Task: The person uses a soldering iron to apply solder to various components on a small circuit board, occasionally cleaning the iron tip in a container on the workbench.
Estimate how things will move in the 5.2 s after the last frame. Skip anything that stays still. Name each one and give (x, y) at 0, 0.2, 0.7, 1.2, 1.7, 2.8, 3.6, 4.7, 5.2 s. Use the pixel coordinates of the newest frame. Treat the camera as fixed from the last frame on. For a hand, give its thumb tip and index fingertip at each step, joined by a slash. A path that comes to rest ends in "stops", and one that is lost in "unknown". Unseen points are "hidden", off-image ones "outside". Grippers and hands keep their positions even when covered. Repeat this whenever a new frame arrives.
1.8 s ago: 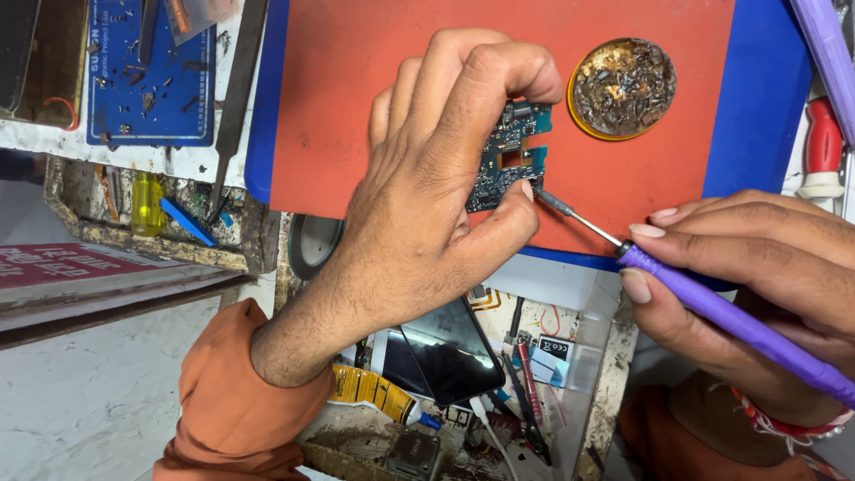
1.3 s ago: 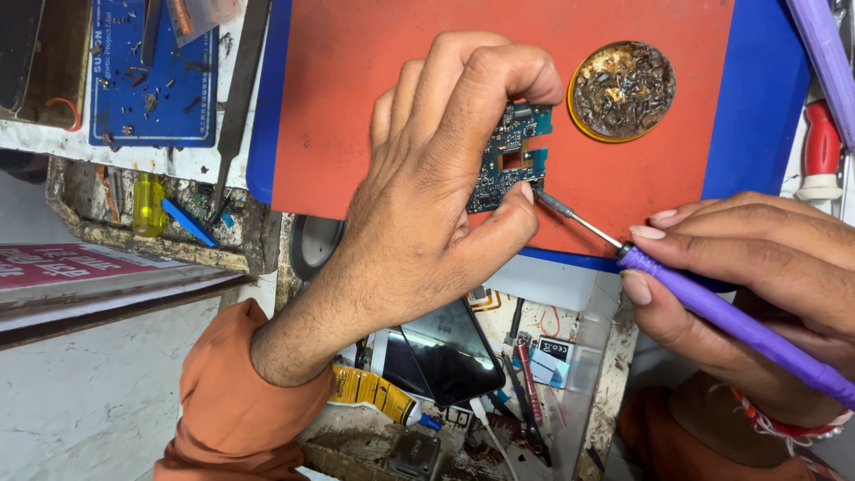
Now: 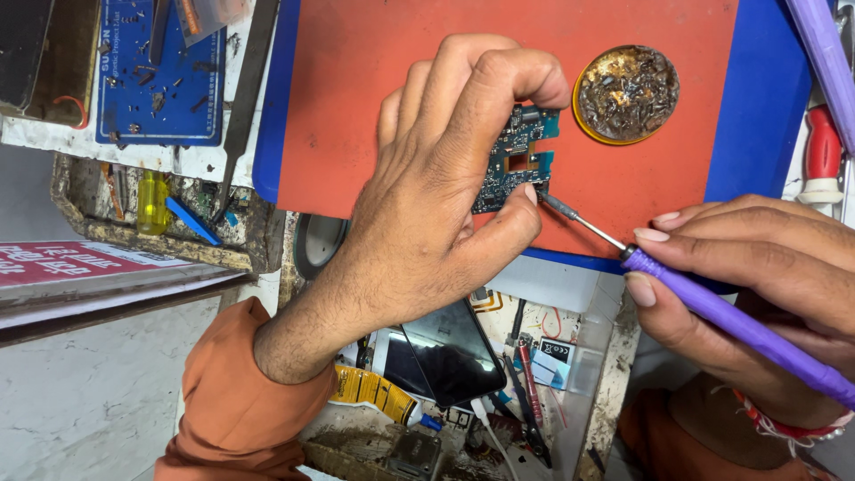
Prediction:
small green circuit board: (513, 160) (513, 160) (512, 160) (513, 161) (512, 161) (512, 161) (514, 166) (542, 144) (577, 220)
purple-handled soldering iron: (700, 301) (700, 301) (699, 301) (700, 300) (700, 301) (769, 223) (750, 210) (803, 313) (715, 265)
left hand: (517, 200)/(537, 108) (516, 202)/(539, 108) (516, 202)/(539, 108) (516, 199)/(537, 106) (517, 199)/(536, 106) (513, 203)/(539, 108) (514, 207)/(550, 113) (545, 273)/(598, 162) (485, 262)/(569, 138)
right hand: (628, 271)/(655, 234) (628, 270)/(654, 234) (628, 271)/(654, 235) (629, 272)/(655, 235) (628, 269)/(653, 233) (732, 247)/(752, 213) (697, 210)/(741, 175) (669, 238)/(742, 212) (630, 244)/(679, 250)

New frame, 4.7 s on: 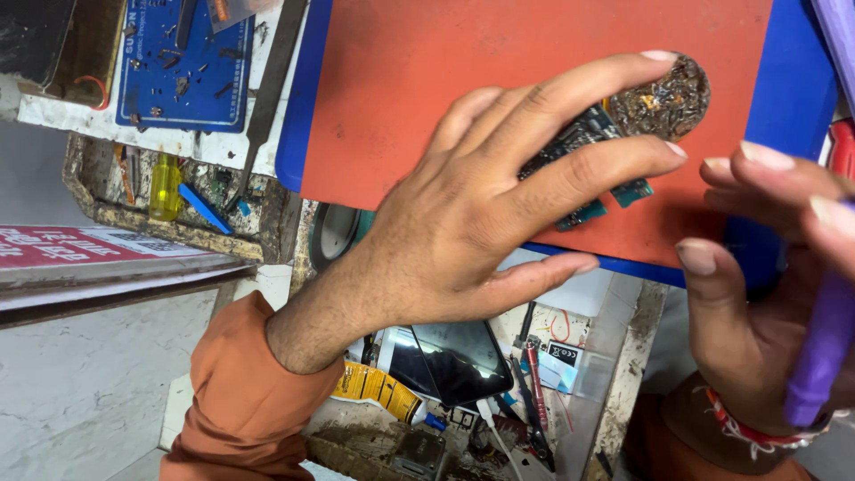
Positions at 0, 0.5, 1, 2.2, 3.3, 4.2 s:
small green circuit board: (583, 144) (609, 222) (686, 226) (667, 253) (652, 201) (525, 208)
purple-handled soldering iron: (828, 321) (751, 270) outside outside outside outside
left hand: (574, 274)/(643, 164) (507, 261)/(613, 140) (593, 244)/(598, 160) (612, 343)/(615, 217) (631, 309)/(642, 146) (475, 252)/(560, 168)
right hand: (692, 244)/(773, 221) (657, 248)/(720, 254) (789, 235)/outside (743, 237)/(836, 213) (711, 237)/(841, 186) outside

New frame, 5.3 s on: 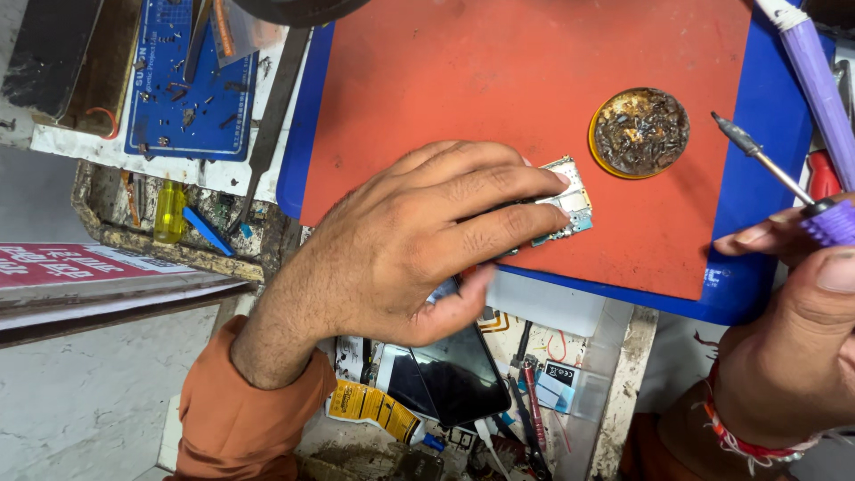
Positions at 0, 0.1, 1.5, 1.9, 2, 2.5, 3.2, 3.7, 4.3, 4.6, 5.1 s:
small green circuit board: (554, 198) (554, 198) (511, 257) (509, 232) (513, 253) (531, 248) (539, 255) (531, 251) stops
purple-handled soldering iron: (818, 214) (816, 212) (767, 203) (793, 212) (781, 230) (774, 225) (711, 308) (691, 309) stops
left hand: (483, 273)/(552, 218) (506, 284)/(555, 215) (534, 206)/(561, 167) (561, 314)/(526, 190) (543, 326)/(555, 220) (525, 312)/(550, 225) (536, 330)/(568, 209) (544, 314)/(569, 200) (537, 318)/(569, 193) (535, 310)/(567, 198) (534, 310)/(571, 190)
right hand: (810, 260)/(806, 228) (806, 260)/(801, 229) (770, 247)/(764, 218) (787, 242)/(787, 216) (761, 225)/(776, 220) (806, 262)/(780, 236) (734, 320)/(727, 294) (709, 320)/(703, 291) (711, 319)/(710, 306) (716, 316)/(714, 303) (715, 314)/(712, 310)

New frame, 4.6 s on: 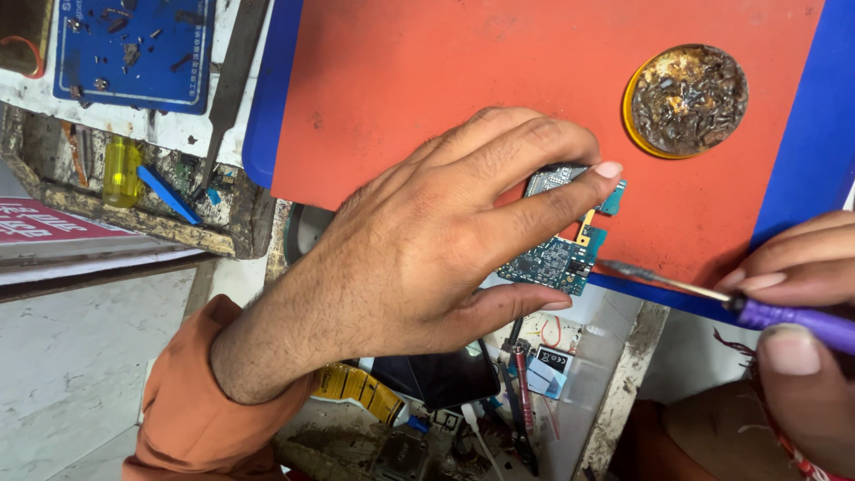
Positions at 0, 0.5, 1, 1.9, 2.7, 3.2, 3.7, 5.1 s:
purple-handled soldering iron: (745, 310) (743, 308) (740, 309) outside (761, 315) (737, 337) (745, 331) (750, 334)
left hand: (556, 312)/(616, 177) (555, 311)/(624, 167) (554, 313)/(622, 169) (557, 325)/(606, 188) (551, 324)/(620, 189) stops
right hand: (771, 323)/(767, 305) (770, 320)/(762, 312) (769, 321)/(762, 313) outside/(805, 246) (808, 342)/(801, 298) (793, 369)/(755, 323) (795, 369)/(767, 335) (774, 368)/(775, 334)

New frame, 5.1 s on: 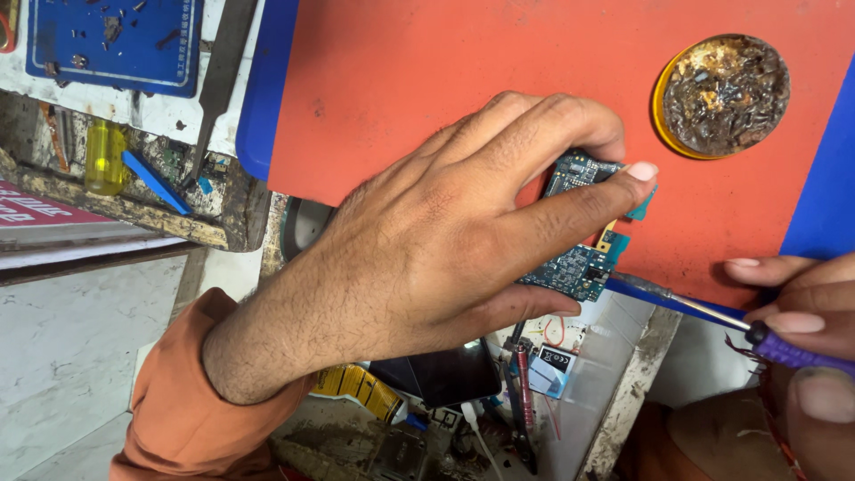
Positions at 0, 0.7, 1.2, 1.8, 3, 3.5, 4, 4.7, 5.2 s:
purple-handled soldering iron: (761, 337) (774, 338) (754, 335) (747, 329) (742, 334) stops
left hand: (561, 325)/(644, 188) (558, 328)/(655, 181) (565, 314)/(628, 173) stops
right hand: (785, 373)/(787, 338) (790, 356)/(777, 335) (799, 368)/(784, 342) (771, 363)/(763, 334) (766, 370)/(766, 333) (771, 367)/(763, 332) (777, 366)/(764, 338) (770, 369)/(762, 328) (778, 367)/(759, 334)

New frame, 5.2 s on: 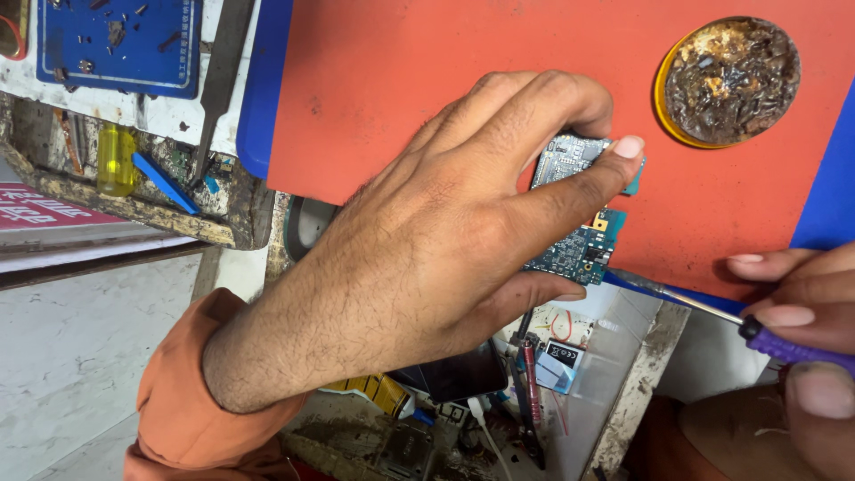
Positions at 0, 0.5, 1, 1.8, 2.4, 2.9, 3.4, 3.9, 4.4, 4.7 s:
purple-handled soldering iron: (756, 330) (766, 327) (758, 328) (752, 326) (752, 327) (753, 327) (753, 326) (751, 325) (772, 327) (827, 151)
right hand: (797, 366)/(777, 332) (766, 352)/(779, 336) (767, 366)/(777, 327) (789, 362)/(783, 312) (790, 369)/(781, 326) (789, 369)/(784, 321) (792, 365)/(782, 318) (793, 363)/(778, 312) (797, 334)/(781, 298) (849, 252)/(833, 230)

